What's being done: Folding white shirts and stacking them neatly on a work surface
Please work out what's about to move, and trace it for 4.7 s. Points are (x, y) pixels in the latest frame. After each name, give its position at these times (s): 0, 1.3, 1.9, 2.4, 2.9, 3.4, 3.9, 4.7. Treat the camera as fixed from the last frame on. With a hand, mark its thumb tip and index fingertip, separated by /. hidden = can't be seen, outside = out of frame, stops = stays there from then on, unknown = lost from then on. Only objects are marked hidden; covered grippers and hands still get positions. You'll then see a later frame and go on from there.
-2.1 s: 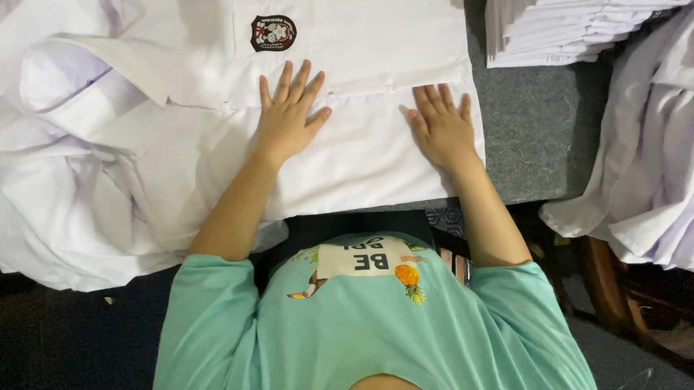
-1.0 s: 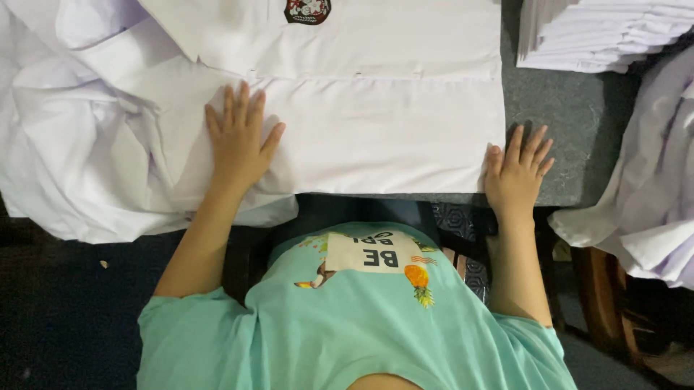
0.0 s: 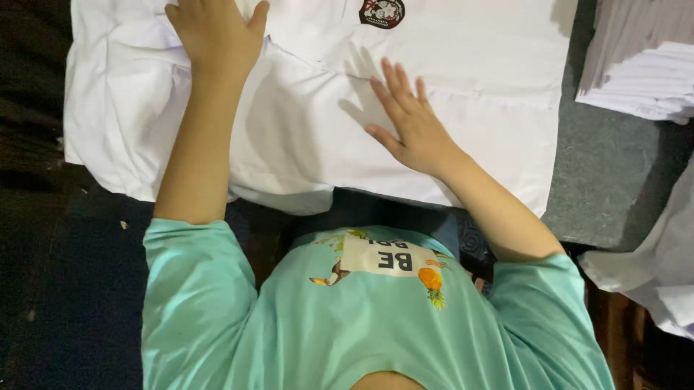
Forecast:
white shirt with crest badge: (371, 80) (364, 71) (362, 71) (359, 69) (358, 56) (368, 73) stops
left hand: (260, 4)/outside outside outside outside outside (308, 42)/outside (312, 58)/outside (313, 45)/outside
right hand: (369, 128)/(372, 78) outside outside outside outside (327, 22)/(326, 16) outside outside

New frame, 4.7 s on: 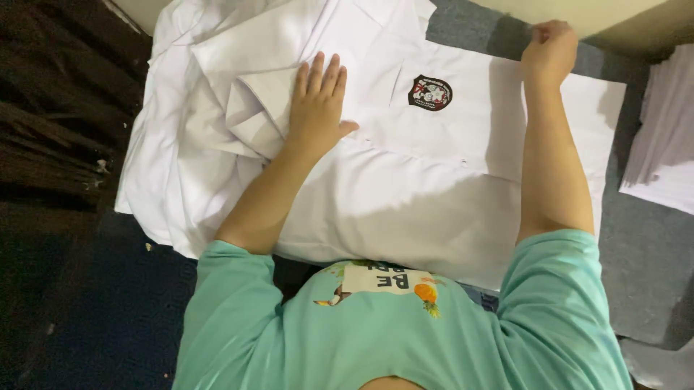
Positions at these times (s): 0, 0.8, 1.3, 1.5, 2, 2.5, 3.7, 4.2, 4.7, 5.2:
left hand: (357, 126)/(345, 68) (420, 82)/(413, 51) (430, 105)/(414, 70) (417, 106)/(410, 74) (357, 135)/(356, 121) (313, 123)/(323, 112) (316, 103)/(320, 114) (321, 107)/(330, 113) (324, 111)/(327, 115) (323, 116)/(329, 121)
right hand: (538, 32)/(531, 37) (565, 97)/(586, 76) (489, 123)/(509, 95) (546, 133)/(570, 110) (521, 154)/(546, 128) (371, 175)/(364, 167) (325, 136)/(326, 125) (325, 135)/(323, 127) (326, 132)/(332, 138) (329, 132)/(335, 141)

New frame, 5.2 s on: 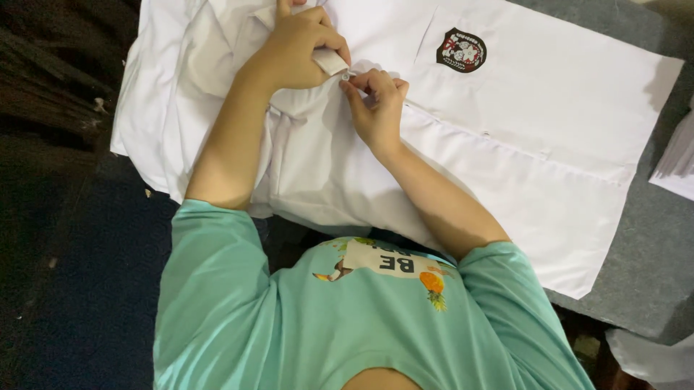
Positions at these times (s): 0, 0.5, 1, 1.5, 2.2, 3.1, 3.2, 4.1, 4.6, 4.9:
left hand: (341, 64)/(347, 70) (333, 74)/(343, 76) (333, 69)/(337, 80) (315, 75)/(342, 78) (318, 80)/(339, 84) (296, 70)/(331, 67) (264, 51)/(285, 37) (279, 22)/(260, 32) (389, 135)/(378, 116) (384, 138)/(379, 105)
right hand: (345, 83)/(351, 94) (342, 83)/(349, 78) (348, 84)/(354, 89) (350, 82)/(351, 82) (360, 92)/(347, 84) (360, 97)/(361, 56) (360, 114)/(355, 65) (366, 113)/(386, 77) (415, 107)/(399, 100) (414, 96)/(410, 94)

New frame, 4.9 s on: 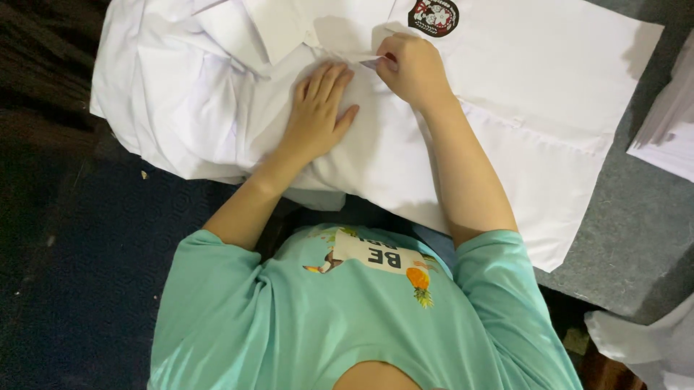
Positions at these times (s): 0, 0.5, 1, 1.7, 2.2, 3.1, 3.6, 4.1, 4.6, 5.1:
left hand: (356, 108)/(350, 73) (345, 97)/(345, 79) (321, 81)/(322, 58) (311, 49)/(317, 53) (301, 47)/(305, 47) (350, 58)/(352, 57) (353, 58)/(355, 56) (349, 57)/(356, 58) stops
right hand: (386, 65)/(384, 64) (364, 56)/(361, 52) (373, 45)/(373, 50) (367, 70)/(366, 69) (368, 70)/(367, 70) (357, 69)/(364, 74) (355, 67)/(359, 68) (356, 76)/(356, 73) (360, 65)/(364, 74) (363, 62)/(370, 76)

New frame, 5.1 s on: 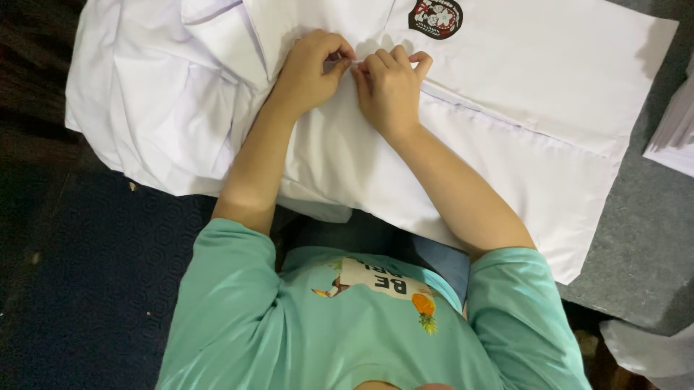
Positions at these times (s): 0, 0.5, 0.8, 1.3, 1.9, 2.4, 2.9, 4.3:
left hand: (342, 63)/(352, 61) (344, 68)/(352, 67) (343, 67)/(350, 60) (344, 68)/(342, 71) (344, 75)/(353, 63) (352, 57)/(358, 21) (352, 63)/(357, 19) (406, 73)/(410, 77)
right hand: (360, 64)/(368, 78) (360, 67)/(364, 65) (362, 63)/(364, 67) (370, 63)/(363, 66) (367, 78)/(367, 76) (428, 30)/outside (449, 47)/(467, 17) (413, 93)/(414, 88)

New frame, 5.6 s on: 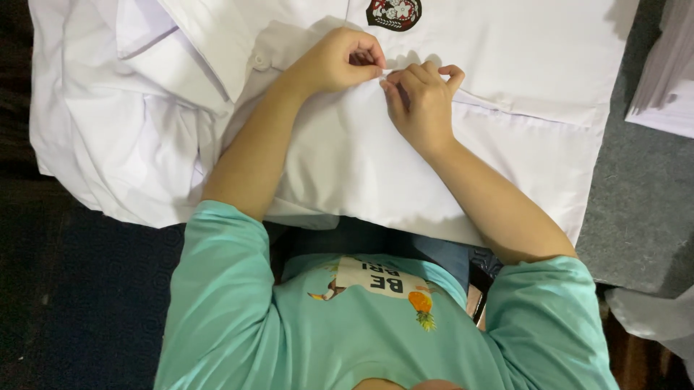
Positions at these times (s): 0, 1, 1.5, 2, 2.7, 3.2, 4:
left hand: (377, 72)/(381, 74) (379, 89)/(378, 78) (373, 85)/(375, 84) (380, 82)/(386, 83) (373, 91)/(378, 79) (373, 93)/(377, 81) (435, 90)/(436, 89)
right hand: (389, 80)/(392, 88) (392, 79)/(392, 81) (400, 81)/(392, 79) (414, 95)/(410, 79) (450, 104)/(451, 103) (459, 105)/(470, 99) (470, 124)/(481, 126)

